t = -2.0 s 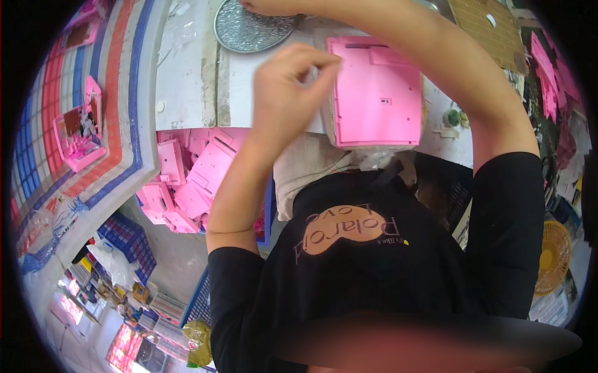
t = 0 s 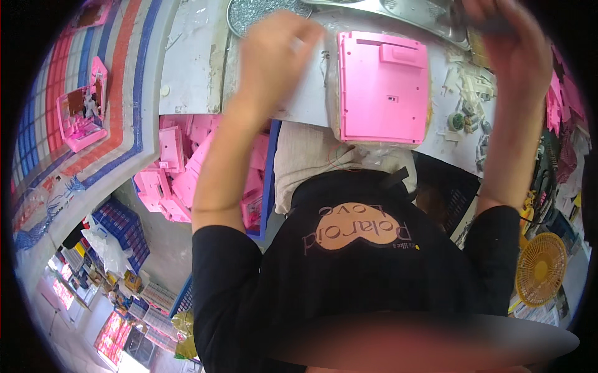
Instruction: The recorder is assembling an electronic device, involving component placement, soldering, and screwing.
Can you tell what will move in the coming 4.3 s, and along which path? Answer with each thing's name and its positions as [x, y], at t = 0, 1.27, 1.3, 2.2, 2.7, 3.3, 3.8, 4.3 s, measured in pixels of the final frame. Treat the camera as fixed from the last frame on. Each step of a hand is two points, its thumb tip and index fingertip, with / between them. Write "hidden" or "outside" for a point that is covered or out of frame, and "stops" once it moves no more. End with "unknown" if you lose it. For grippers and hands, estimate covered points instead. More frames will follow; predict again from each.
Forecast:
dark gray electric screwdriver: [488, 22] [497, 219] [494, 217] [515, 141] [502, 30] [519, 103] outside outside
left hand: [317, 40]/[310, 36] [384, 113]/[371, 111] [383, 113]/[370, 111] [385, 116]/[369, 116] [385, 118]/[372, 115] [373, 108]/[376, 101] [268, 15]/[259, 17] [286, 18]/[277, 25]

